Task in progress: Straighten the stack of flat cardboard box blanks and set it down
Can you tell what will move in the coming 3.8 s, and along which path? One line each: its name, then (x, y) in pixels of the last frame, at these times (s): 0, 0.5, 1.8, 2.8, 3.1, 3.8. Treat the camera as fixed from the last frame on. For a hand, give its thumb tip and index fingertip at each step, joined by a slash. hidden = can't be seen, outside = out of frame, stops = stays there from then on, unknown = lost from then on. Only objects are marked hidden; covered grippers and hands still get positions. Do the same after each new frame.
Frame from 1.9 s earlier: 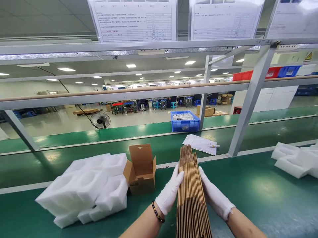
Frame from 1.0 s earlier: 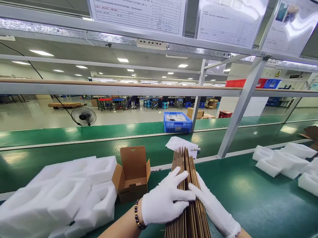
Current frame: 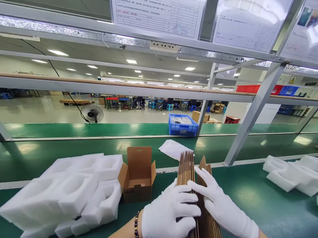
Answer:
stack of flat cardboard box blanks: (196, 205) (198, 203) (195, 201) (197, 201) (196, 199) (196, 198)
left hand: (194, 218)/(194, 223) (196, 217)/(196, 220) (194, 219)/(192, 223) (196, 221)/(196, 224) (197, 221)/(196, 224) (198, 227)/(199, 221)
right hand: (207, 200)/(187, 184) (210, 201)/(193, 190) (206, 202)/(190, 191) (206, 198)/(189, 186) (206, 198)/(189, 187) (208, 195)/(195, 188)

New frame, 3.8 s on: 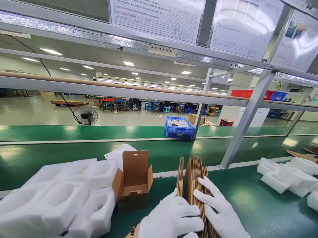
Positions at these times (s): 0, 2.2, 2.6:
stack of flat cardboard box blanks: (195, 206) (196, 210) outside
left hand: outside/(200, 233) (184, 183)/(197, 193) (177, 192)/(195, 203)

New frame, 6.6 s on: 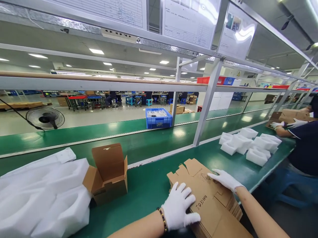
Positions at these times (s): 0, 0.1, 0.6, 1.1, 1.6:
thin rubber band: hidden hidden (197, 152) (156, 134) hidden
left hand: (199, 215)/(194, 201) (201, 220)/(195, 205) (200, 220)/(195, 204) (192, 223)/(194, 204) (195, 223)/(191, 200)

